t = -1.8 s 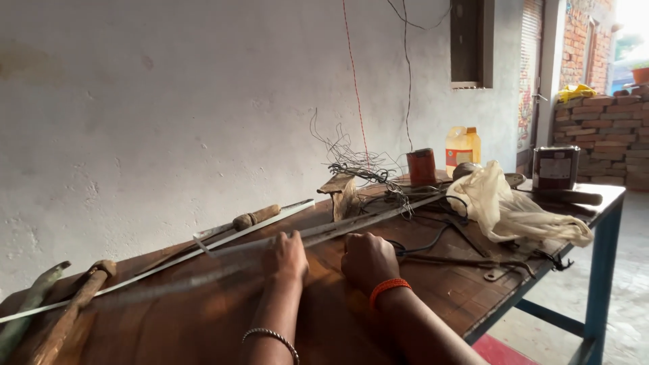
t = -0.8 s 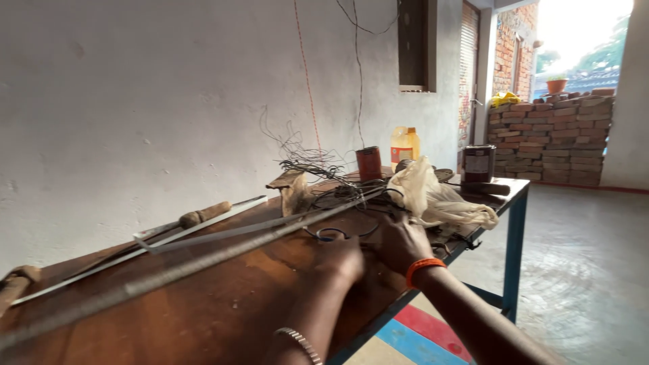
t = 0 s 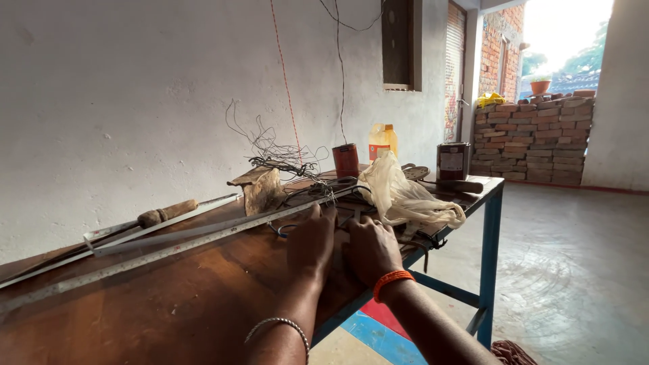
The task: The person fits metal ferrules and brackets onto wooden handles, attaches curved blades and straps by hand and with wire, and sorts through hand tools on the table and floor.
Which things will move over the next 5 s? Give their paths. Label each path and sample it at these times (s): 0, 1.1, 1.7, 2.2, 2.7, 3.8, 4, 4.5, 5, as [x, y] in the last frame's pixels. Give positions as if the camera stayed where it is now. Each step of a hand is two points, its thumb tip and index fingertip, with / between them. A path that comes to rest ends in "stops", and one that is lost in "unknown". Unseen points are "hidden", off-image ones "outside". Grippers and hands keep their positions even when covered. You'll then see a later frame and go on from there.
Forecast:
bent metal rod with brass padlock: [414, 243] [479, 238] [430, 225] [438, 233] [440, 236] [517, 301] [579, 307] outside outside
flat metal strip and brackets: [355, 218] [391, 221] [358, 214] [357, 215] [363, 225] [436, 234] [455, 237] outside outside
left hand: [328, 219]/[329, 217] [406, 242]/[390, 234] [377, 237]/[363, 233] [369, 236]/[362, 236] [363, 230]/[358, 227] [390, 237]/[383, 240] [435, 249]/[439, 258] outside outside
right hand: [346, 245]/[349, 229] [431, 231]/[435, 232] [396, 231]/[408, 211] [400, 227]/[419, 231] [413, 230]/[422, 210] [469, 266]/[468, 278] [513, 255]/[501, 266] outside outside

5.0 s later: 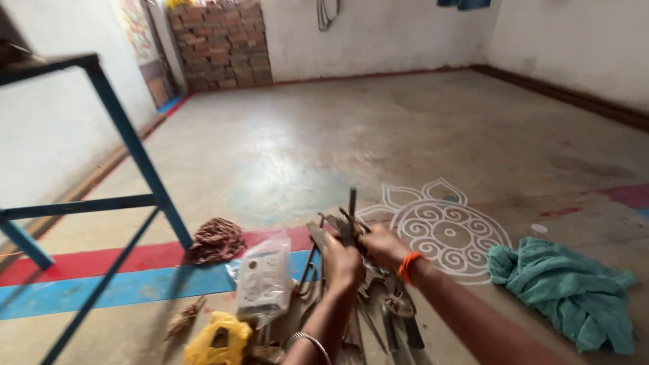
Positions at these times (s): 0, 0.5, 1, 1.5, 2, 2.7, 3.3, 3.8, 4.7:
bent metal rod with brass padlock: [377, 253] [449, 327] [439, 334] stops
flat metal strip and brackets: [347, 225] [409, 293] [417, 309] [413, 313] stops
left hand: [349, 243]/[339, 235] [404, 297]/[400, 293] [411, 279]/[401, 290] [378, 215]/[377, 229] [290, 127]/[285, 140] outside outside outside outside
right hand: [357, 237]/[354, 243] [425, 295]/[426, 303] [423, 298]/[424, 291] [377, 232]/[377, 231] [288, 157]/[291, 145] outside outside outside outside

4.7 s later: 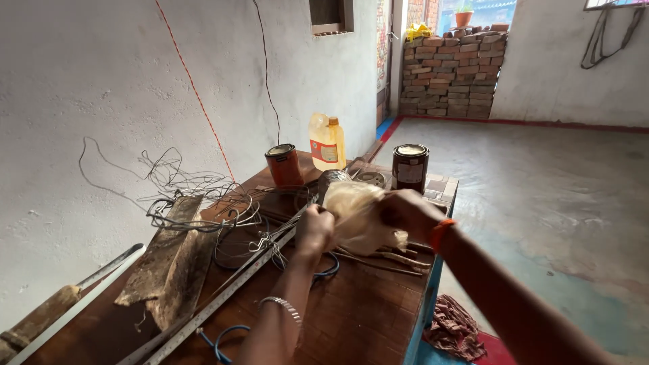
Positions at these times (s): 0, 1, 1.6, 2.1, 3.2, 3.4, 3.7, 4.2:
cream plastic bag: [360, 216] [628, 332] outside outside outside outside hidden hidden
left hand: [328, 220]/[329, 219] [573, 308]/[581, 294] outside outside [643, 303]/[609, 268] [628, 273]/[589, 236] [532, 232]/[507, 210] [364, 211]/[351, 188]
right hand: [384, 205]/[380, 214] [637, 334]/[609, 299] outside outside [619, 298]/[621, 283] [589, 253]/[581, 244] [507, 233]/[500, 218] [372, 215]/[375, 197]

